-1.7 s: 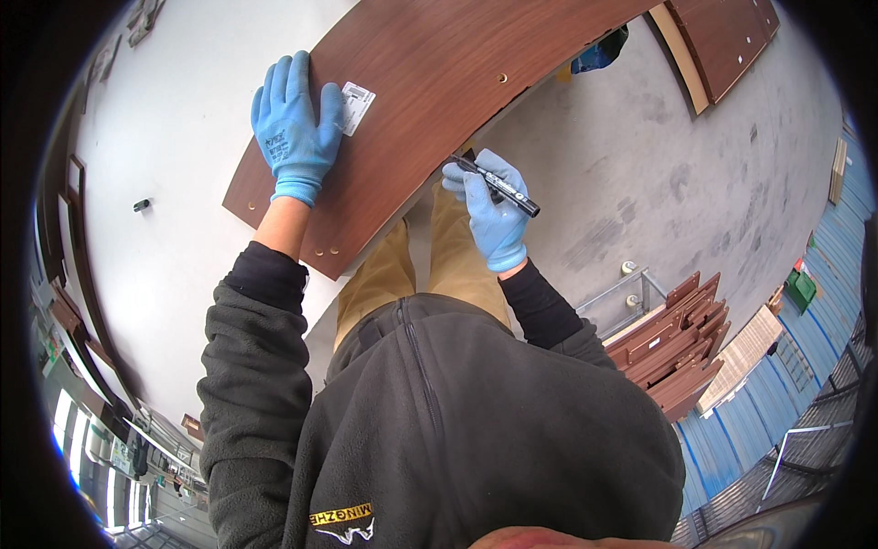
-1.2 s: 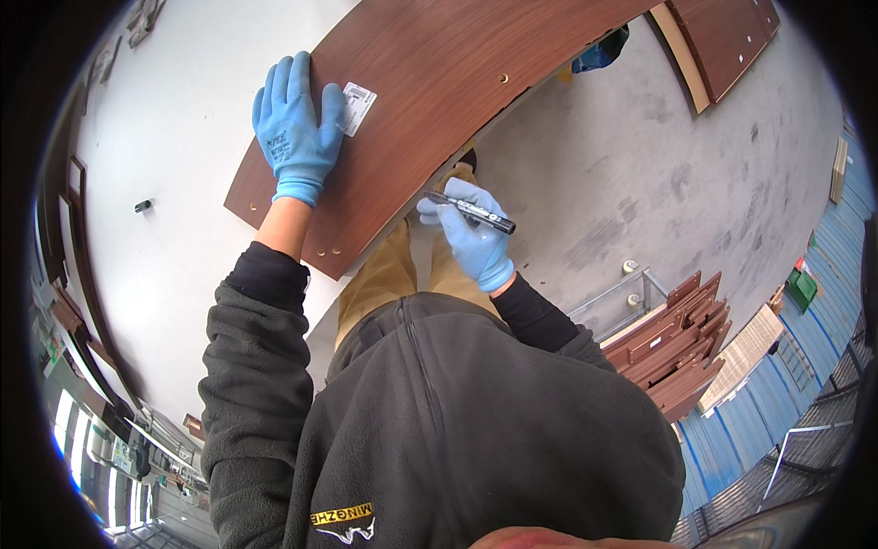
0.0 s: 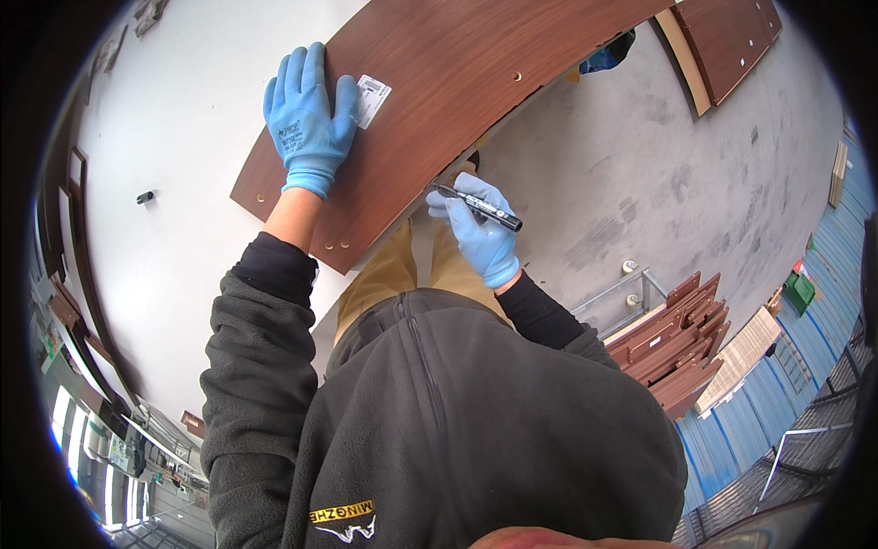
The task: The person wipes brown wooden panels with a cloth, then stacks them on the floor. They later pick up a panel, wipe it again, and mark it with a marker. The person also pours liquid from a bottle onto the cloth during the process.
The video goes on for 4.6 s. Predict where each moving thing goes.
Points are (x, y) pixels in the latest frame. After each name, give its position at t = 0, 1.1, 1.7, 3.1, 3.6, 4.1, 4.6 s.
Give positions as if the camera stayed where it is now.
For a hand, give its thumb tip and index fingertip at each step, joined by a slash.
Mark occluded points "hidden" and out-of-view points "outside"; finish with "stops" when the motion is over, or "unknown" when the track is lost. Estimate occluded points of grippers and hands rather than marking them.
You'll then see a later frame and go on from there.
black marker pen: (479, 206) (483, 204) (474, 212) (451, 228) (455, 228) (452, 233) (434, 248)
right hand: (451, 198)/(449, 185) (452, 197)/(452, 181) (444, 206)/(446, 187) (423, 223)/(425, 204) (424, 224)/(427, 205) (422, 228)/(428, 208) (405, 242)/(408, 224)

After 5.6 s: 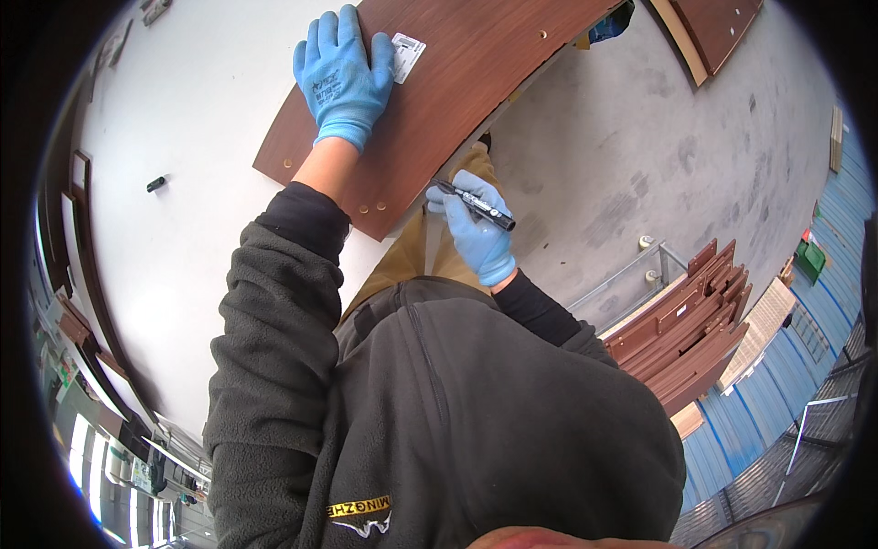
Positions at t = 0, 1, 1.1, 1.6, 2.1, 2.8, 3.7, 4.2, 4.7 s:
black marker pen: (476, 205) (466, 215) (454, 223) (468, 214) (454, 226) (447, 233) (485, 202) (500, 181) (525, 168)
right hand: (446, 200)/(448, 181) (434, 212)/(435, 193) (428, 222)/(426, 202) (438, 211)/(440, 193) (426, 225)/(425, 208) (421, 233)/(418, 213) (454, 195)/(457, 176) (470, 170)/(470, 155) (497, 154)/(491, 149)

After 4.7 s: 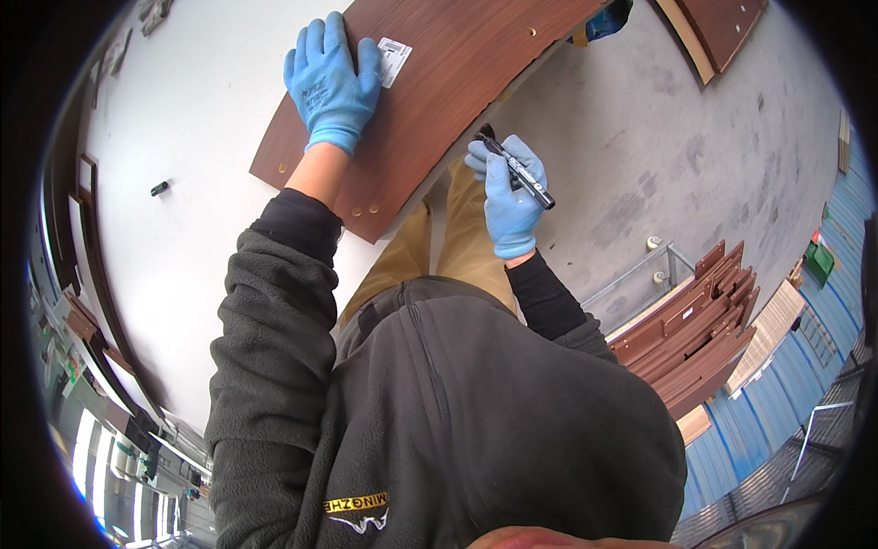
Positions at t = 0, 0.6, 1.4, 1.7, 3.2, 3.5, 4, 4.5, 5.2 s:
black marker pen: (517, 170) (589, 149) (516, 69) (386, 37) outside outside hidden outside outside
black marker cap: (159, 188) (159, 188) (164, 188) (158, 156) outside outside outside (173, 2) (173, 2)
small crumpled beige cloth: (155, 14) (155, 14) (155, 14) (155, 14) (155, 14) (155, 14) (155, 14) (155, 14) outside
left hand: (370, 40)/(340, 16) (363, 44)/(333, 17) (168, 176)/(172, 201) (172, 156)/(170, 156) (289, 20)/(301, 20) (258, 13)/(276, 13) outside/(178, 5) (156, 50)/(154, 52) outside
right hand: (488, 156)/(483, 151) (558, 144)/(556, 118) (493, 83)/(479, 57) (383, 65)/(362, 40) outside/(305, 15) outside/(287, 10) (324, 1)/(327, 17) (348, 24)/(347, 37) unknown

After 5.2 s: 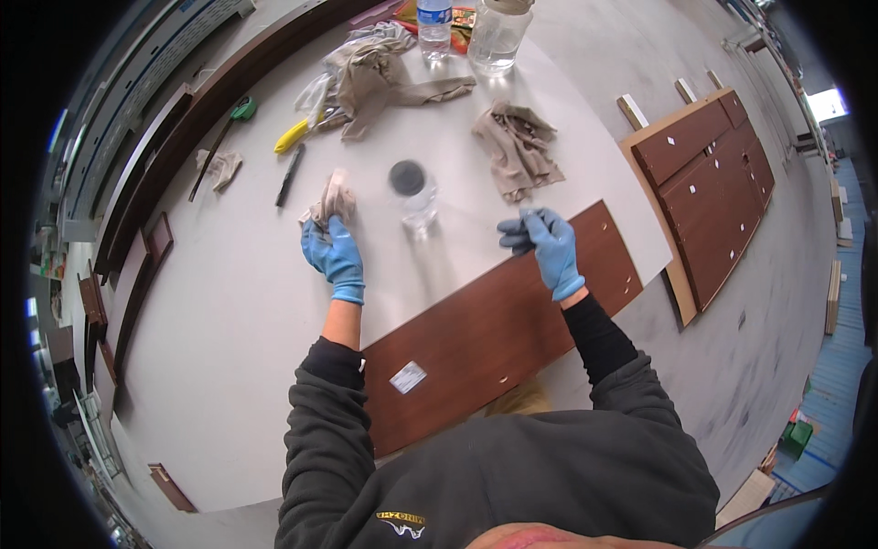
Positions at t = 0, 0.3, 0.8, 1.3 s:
left hand: (328, 213)/(321, 206) (348, 225)/(333, 214) (343, 237)/(322, 227) (347, 239)/(321, 229)
right hand: (529, 210)/(516, 217) (571, 97)/(562, 98) (509, 25)/(506, 30) (493, 39)/(491, 39)

